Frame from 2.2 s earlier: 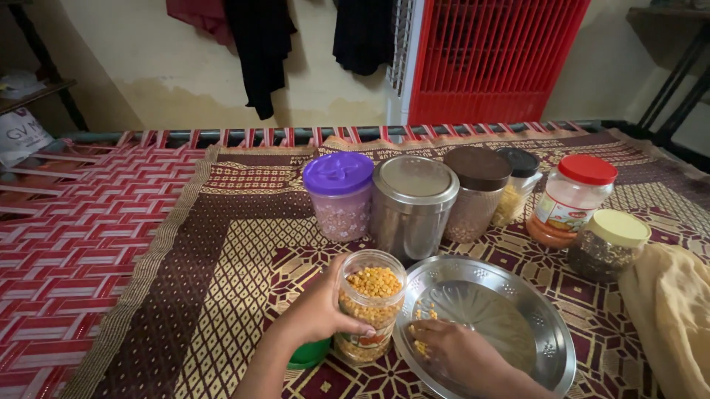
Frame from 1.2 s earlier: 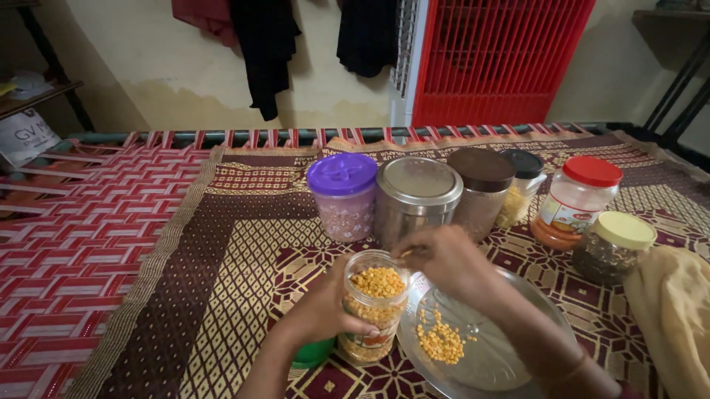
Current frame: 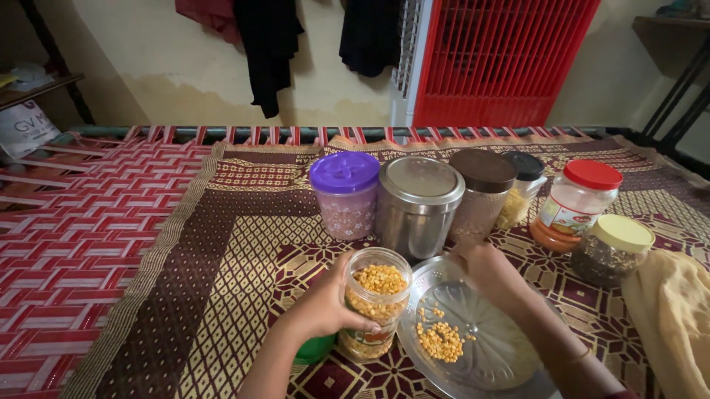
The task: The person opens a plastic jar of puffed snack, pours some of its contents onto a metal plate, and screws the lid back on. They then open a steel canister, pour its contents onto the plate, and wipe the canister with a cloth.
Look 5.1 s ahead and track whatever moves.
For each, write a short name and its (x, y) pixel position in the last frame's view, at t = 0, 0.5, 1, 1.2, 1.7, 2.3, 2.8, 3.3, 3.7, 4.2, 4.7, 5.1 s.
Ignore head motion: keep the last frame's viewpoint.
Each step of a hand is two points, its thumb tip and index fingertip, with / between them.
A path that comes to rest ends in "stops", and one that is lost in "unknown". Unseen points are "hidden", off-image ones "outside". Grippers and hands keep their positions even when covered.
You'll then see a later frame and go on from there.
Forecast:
clear plastic jar of yellow snack: (374, 305) (393, 299) (375, 298) (374, 294) (360, 297) (353, 298) (349, 301) stops
left hand: (376, 332)/(353, 249) (398, 327)/(370, 242) (376, 322)/(360, 249) (376, 318)/(359, 247) (362, 323)/(347, 250) (354, 323)/(341, 251) (351, 324)/(336, 250) (349, 324)/(334, 250) stops
right hand: (457, 260)/(454, 258) (450, 296)/(447, 290) (465, 324)/(463, 326) (439, 314)/(431, 309) (419, 326)/(410, 322) (396, 325)/(392, 297) (398, 326)/(392, 307) (399, 316)/(392, 306) (405, 301)/(400, 296) (367, 257)/(364, 247) (365, 253)/(358, 248) (401, 310)/(397, 283)

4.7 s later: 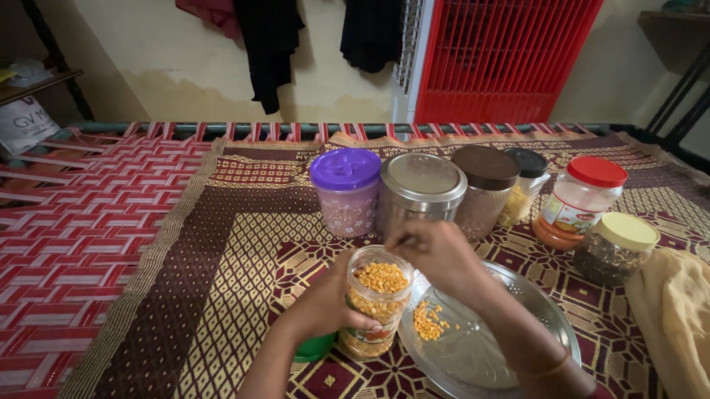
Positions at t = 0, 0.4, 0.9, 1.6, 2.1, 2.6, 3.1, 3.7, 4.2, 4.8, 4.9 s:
right hand: (398, 250)/(390, 245) (432, 313)/(425, 283) (428, 344)/(415, 312) (430, 331)/(423, 328) (433, 269)/(426, 264) (387, 268)/(380, 261) (439, 285)/(432, 274) (452, 325)/(434, 321) (437, 330)/(422, 315) (420, 345)/(411, 322) (420, 341)/(415, 326)

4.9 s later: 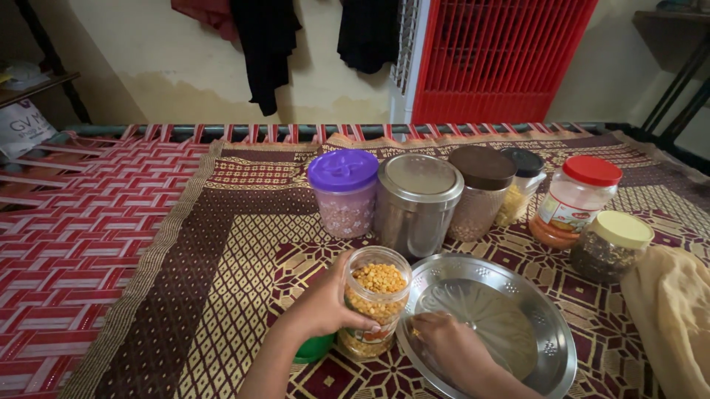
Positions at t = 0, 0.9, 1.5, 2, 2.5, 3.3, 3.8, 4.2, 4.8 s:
right hand: (419, 342)/(414, 327) (434, 268)/(429, 259) (389, 258)/(381, 249) (447, 351)/(418, 315) (427, 346)/(415, 330) (430, 299)/(425, 293) (388, 264)/(382, 251) (426, 276)/(423, 269) (429, 358)/(414, 327)

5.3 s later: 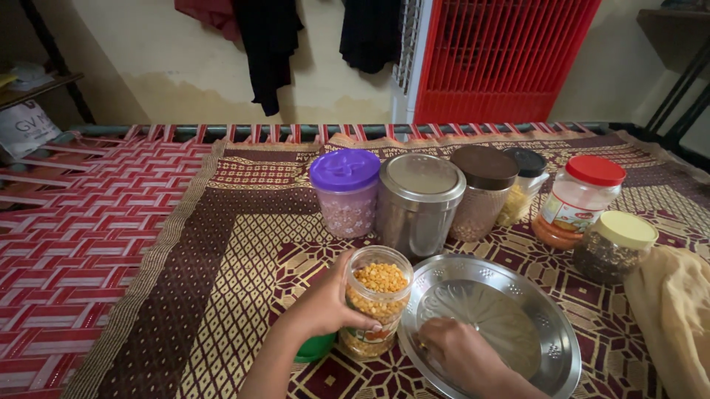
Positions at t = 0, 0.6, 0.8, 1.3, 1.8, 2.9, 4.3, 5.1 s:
right hand: (430, 351)/(424, 342) (432, 340)/(431, 334) (439, 297)/(436, 286) (403, 263)/(396, 254) (455, 363)/(456, 353) (429, 352)/(427, 348) (425, 266)/(424, 259) (462, 319)/(444, 305)

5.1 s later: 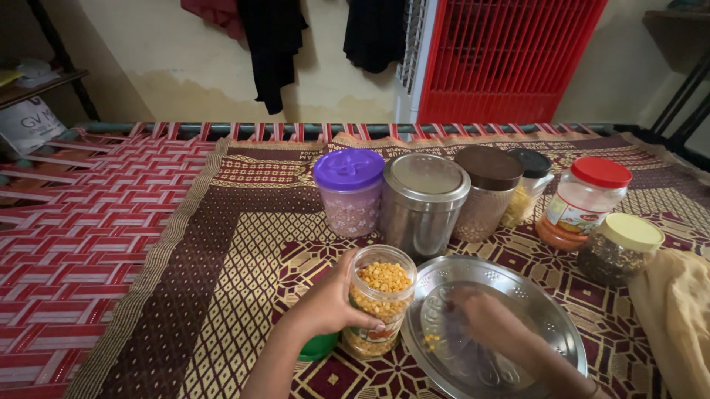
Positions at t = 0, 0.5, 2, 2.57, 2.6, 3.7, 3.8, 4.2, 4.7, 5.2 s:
clear plastic jar of yellow snack: (378, 301) (378, 303) (378, 303) (378, 303) (378, 303) (373, 302) (370, 299) (358, 293) stops
left hand: (382, 330)/(359, 247) (385, 330)/(363, 247) (382, 331)/(360, 248) (382, 330)/(359, 248) (382, 330)/(359, 248) (379, 328)/(364, 252) (376, 323)/(361, 248) (366, 316)/(341, 243) (370, 315)/(350, 244) (371, 318)/(349, 243)
right hand: (467, 322)/(449, 307) (434, 357)/(421, 343) (427, 370)/(420, 356) (430, 370)/(426, 364) (431, 369)/(426, 363) (427, 292)/(427, 284) (438, 312)/(433, 305) (459, 365)/(437, 341) (428, 370)/(429, 361) (434, 381)/(433, 379)

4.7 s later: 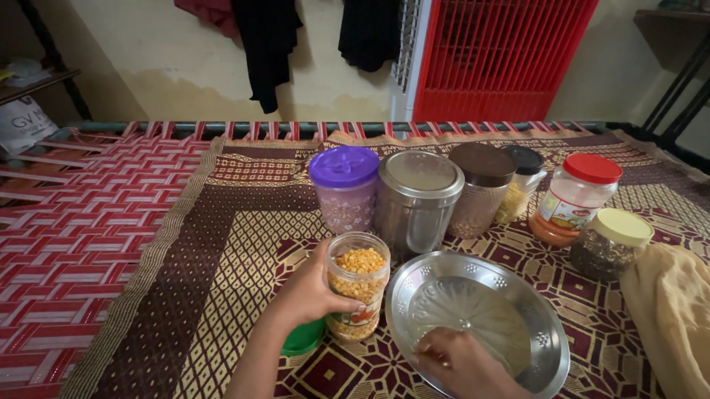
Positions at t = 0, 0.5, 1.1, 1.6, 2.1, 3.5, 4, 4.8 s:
green plastic jar lid: (300, 334) (300, 334) (300, 334) (300, 334) (300, 328) (352, 253) stops
round steel plate: (478, 325) (481, 324) (493, 314) stops
left hand: (363, 308)/(343, 239) (363, 310)/(342, 239) (362, 314)/(337, 240) (360, 311)/(337, 227) (321, 351)/(301, 295) (365, 289)/(337, 227) (356, 286)/(333, 227) (344, 268)/(330, 229)
right hand: (419, 361)/(421, 352) (427, 372)/(426, 370) (423, 308)/(415, 297) (403, 244)/(399, 238) (392, 323)/(393, 324) (374, 283)/(364, 248) (366, 282)/(367, 248) (381, 258)/(382, 251)

